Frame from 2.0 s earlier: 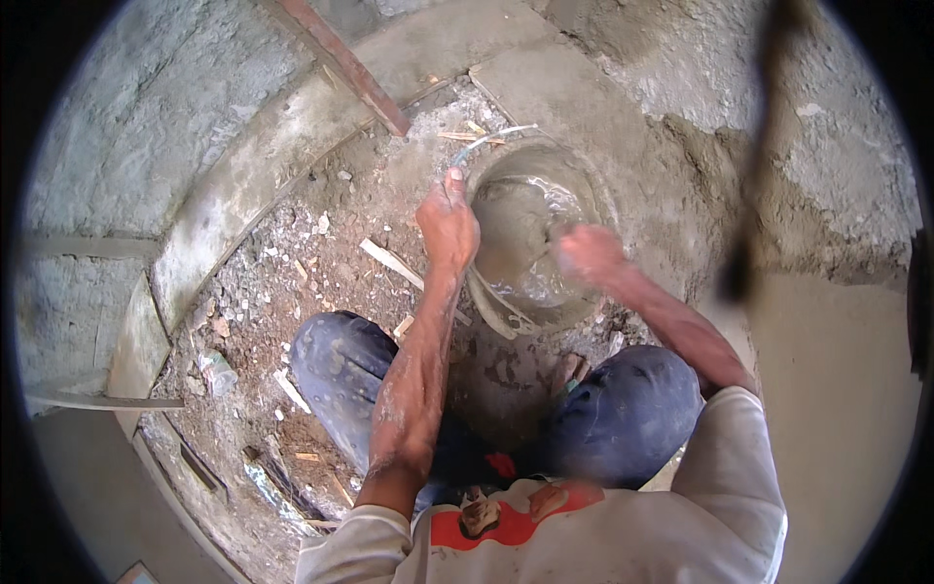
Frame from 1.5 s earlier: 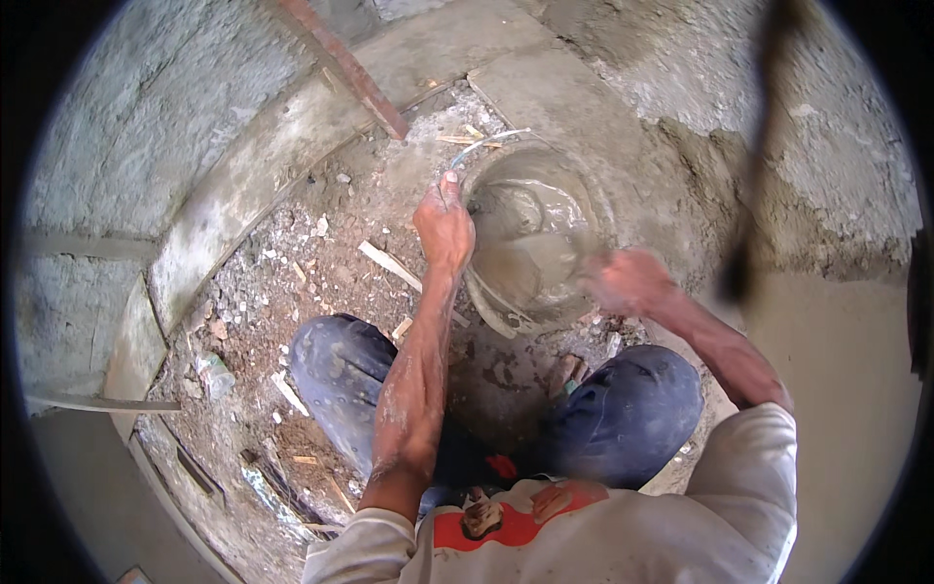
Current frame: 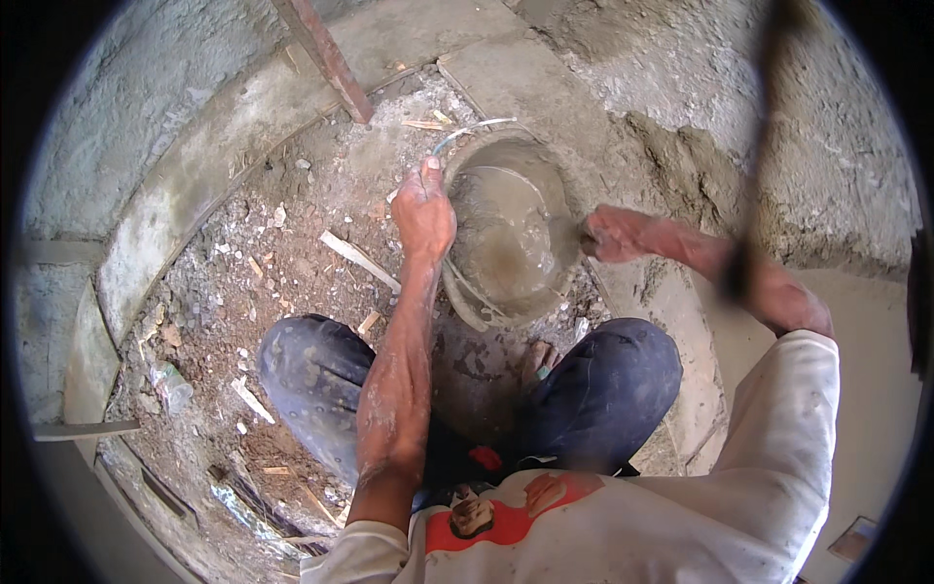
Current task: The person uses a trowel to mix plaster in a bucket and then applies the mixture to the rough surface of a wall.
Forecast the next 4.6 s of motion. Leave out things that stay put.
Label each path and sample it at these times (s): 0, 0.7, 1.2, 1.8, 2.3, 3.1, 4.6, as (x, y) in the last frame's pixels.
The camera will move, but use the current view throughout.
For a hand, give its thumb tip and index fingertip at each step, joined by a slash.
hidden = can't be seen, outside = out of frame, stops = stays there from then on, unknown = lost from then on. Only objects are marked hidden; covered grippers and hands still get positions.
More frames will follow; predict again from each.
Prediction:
wooden-handled steel trowel: (563, 238) (534, 275) (562, 224) (518, 264) (564, 236) (495, 272) (572, 206)
left hand: (431, 159)/(432, 177) (429, 156)/(433, 174) (431, 151)/(430, 174) (430, 152)/(431, 167) (435, 151)/(431, 158) (426, 157)/(428, 177) (428, 160)/(429, 163)
right hand: (590, 248)/(602, 246) (528, 298)/(542, 312) (591, 235)/(589, 260) (534, 275)/(529, 259) (586, 238)/(594, 238) (509, 287)/(523, 297) (579, 229)/(581, 227)

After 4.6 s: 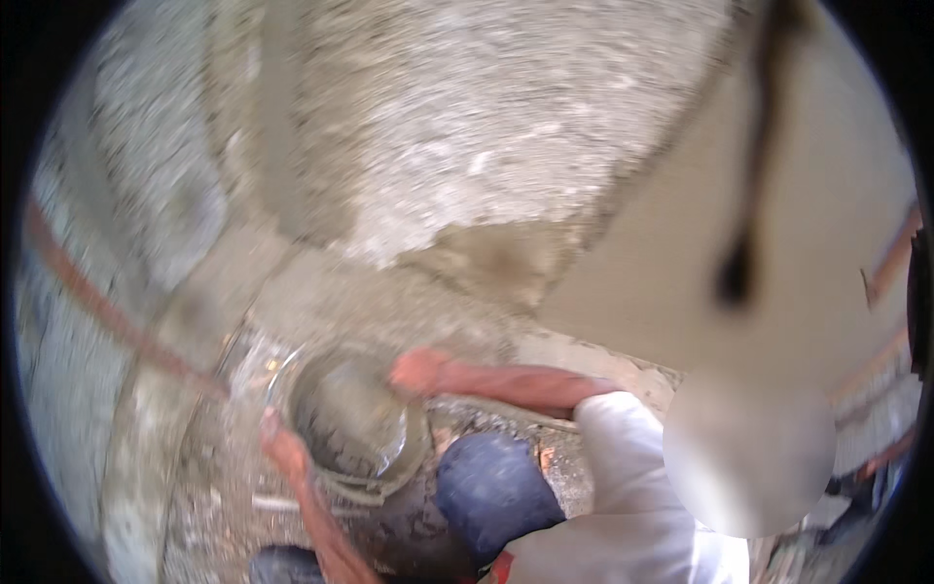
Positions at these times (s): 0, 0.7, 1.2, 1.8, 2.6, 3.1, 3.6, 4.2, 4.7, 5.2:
plaster-coated bucket: (355, 416) (355, 424) (356, 424) (345, 431) (346, 434) (343, 426) (324, 449) (355, 419) (355, 420) (328, 439)
wooden-handled steel trowel: (390, 374) (369, 428) (399, 435) (377, 424) (393, 443) (363, 454) (331, 381) (408, 366) (373, 451) (309, 444)
left hand: (272, 413)/(277, 412) (268, 405)/(279, 415) (276, 407)/(286, 414) (270, 407)/(284, 416) (279, 399)/(288, 403) (248, 425)/(259, 429) (231, 453)/(244, 448) (263, 394)/(277, 407) (266, 398)/(281, 409) (236, 450)/(256, 444)
right hand: (407, 386)/(408, 382) (394, 432)/(399, 427) (413, 444)/(409, 432) (386, 413)/(397, 434) (402, 454)/(406, 436) (390, 454)/(393, 443) (357, 377)/(354, 384) (440, 373)/(439, 367) (391, 453)/(392, 442) (349, 435)/(347, 424)

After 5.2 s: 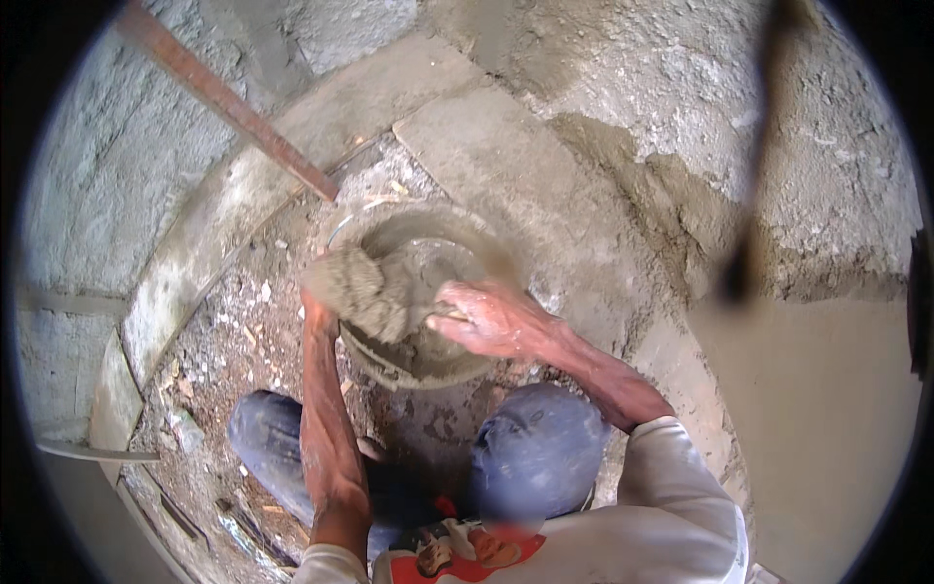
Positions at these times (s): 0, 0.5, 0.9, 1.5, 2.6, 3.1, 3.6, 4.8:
plaster-coated bucket: (420, 293) (430, 299) (466, 298) (459, 294) (473, 298) (468, 302) (437, 294) (466, 299)
wooden-handled steel trowel: (388, 307) (633, 153) (540, 278) (469, 339) (594, 286) (470, 326) (444, 322) (541, 272)
left hand: (315, 260)/(341, 261) (326, 256)/(346, 262) (386, 222)/(399, 235) (369, 226)/(388, 243) (388, 222)/(398, 238) (391, 226)/(401, 242) (335, 241)/(355, 252) (400, 223)/(414, 242)
right hand: (439, 323)/(445, 306) (640, 152)/(637, 171) (573, 299)/(575, 286) (495, 359)/(502, 342) (610, 325)/(615, 319) (492, 345)/(494, 329) (482, 340)/(491, 328) (569, 299)/(573, 288)

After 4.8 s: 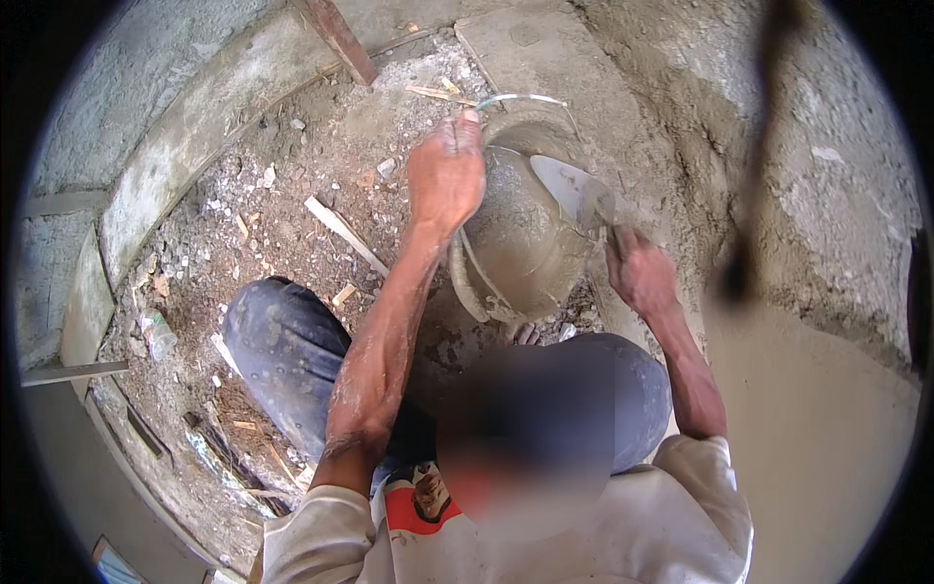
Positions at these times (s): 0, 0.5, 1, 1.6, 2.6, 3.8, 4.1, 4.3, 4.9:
plaster-coated bucket: (521, 219) (519, 224) (445, 200) (502, 215) (527, 227) (458, 203) (458, 207) (505, 208) (515, 218)
wooden-handled steel trowel: (591, 210) (498, 265) (468, 206) (737, 220) (526, 285) (587, 61) (698, 121) (611, 207) (503, 266)
left hand: (468, 118)/(471, 143) (461, 124)/(461, 140) (343, 141)/(363, 140) (419, 116)/(423, 132) (488, 122)/(484, 137) (352, 125)/(365, 137) (354, 135)/(363, 147) (427, 109)/(428, 132) (452, 118)/(456, 138)
right hand: (615, 245)/(620, 236) (518, 289)/(525, 272) (525, 247)/(522, 228) (744, 242)/(731, 249) (556, 314)/(559, 296) (603, 64)/(598, 78) (707, 128)/(694, 148) (623, 252)/(629, 252) (523, 288)/(532, 275)

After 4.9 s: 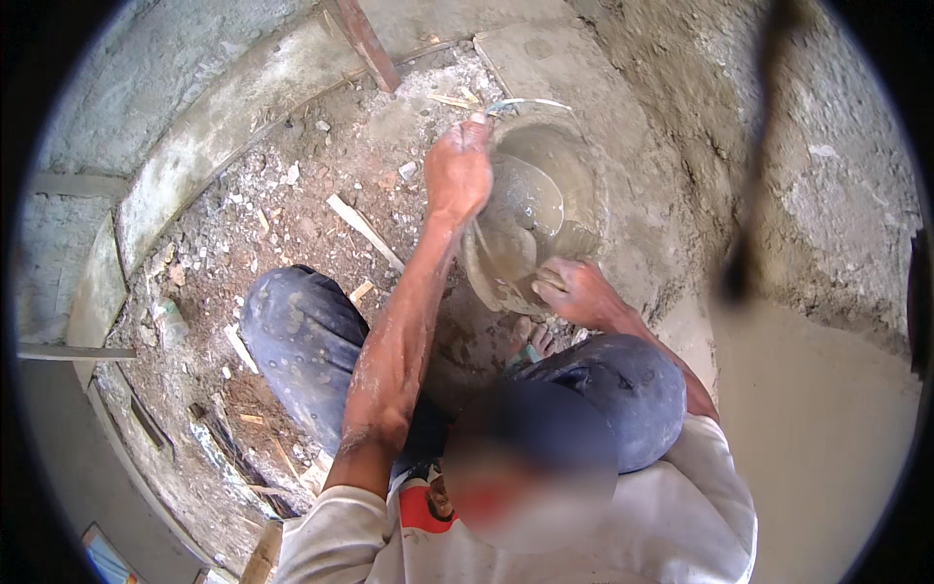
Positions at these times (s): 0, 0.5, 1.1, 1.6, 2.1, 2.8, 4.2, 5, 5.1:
plaster-coated bucket: (533, 213) (473, 208) (517, 207) (540, 224) (521, 208) (489, 208) (532, 213) (481, 206) (495, 208)
wooden-handled steel trowel: (520, 261) (472, 152) (674, 202) (533, 249) (531, 243) (773, 187) (520, 260) (783, 90) (777, 139)
left hand: (475, 117)/(477, 138) (369, 153)/(387, 159) (433, 117)/(439, 140) (498, 128)/(493, 147) (443, 122)/(445, 126) (395, 129)/(403, 143) (464, 124)/(469, 137) (383, 138)/(393, 155) (405, 129)/(413, 149)
right hand: (539, 282)/(547, 272) (546, 178)/(539, 183) (680, 231)/(674, 234) (551, 260)/(560, 246) (560, 273)/(567, 267) (772, 201)/(760, 204) (544, 289)/(549, 275) (789, 107)/(775, 109) (779, 160)/(767, 169)

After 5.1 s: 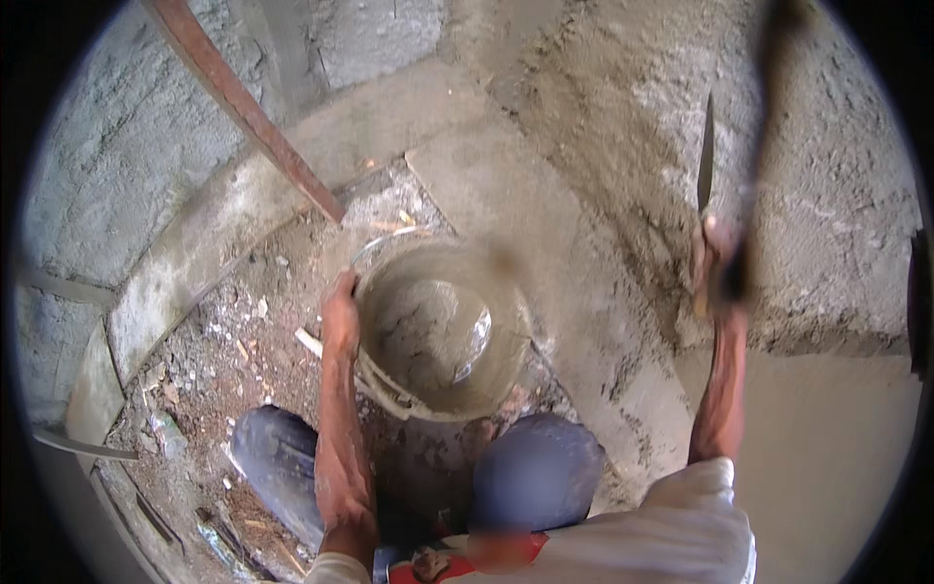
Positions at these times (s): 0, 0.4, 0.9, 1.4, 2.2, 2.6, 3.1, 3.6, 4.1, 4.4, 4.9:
plaster-coated bucket: (442, 330) (487, 342) (488, 355) (441, 330) (385, 299) (413, 324) (411, 332) (374, 304) (371, 302) (400, 306) (398, 336)
wooden-handled steel trowel: (705, 199) (526, 341) (482, 377) (457, 345) (572, 231) (475, 309) (416, 369) (379, 327) (586, 153) (455, 301) (412, 366)
left hand: (351, 269)/(363, 283) (431, 263)/(434, 276) (437, 277)/(439, 287) (338, 282)/(347, 291) (283, 260)/(301, 280) (353, 255)/(360, 268) (344, 263)/(348, 266) (272, 266)/(291, 277) (277, 260)/(296, 280) (324, 242)/(336, 256) (321, 275)/(331, 288)
right hand: (709, 222)/(698, 234) (553, 368)/(557, 353) (499, 390)/(500, 375) (490, 372)/(497, 351) (564, 230)/(563, 240) (503, 319)/(506, 315) (443, 381)/(448, 370) (429, 340)/(434, 325) (588, 164)/(588, 186) (485, 324)/(487, 305) (444, 366)/(443, 358)

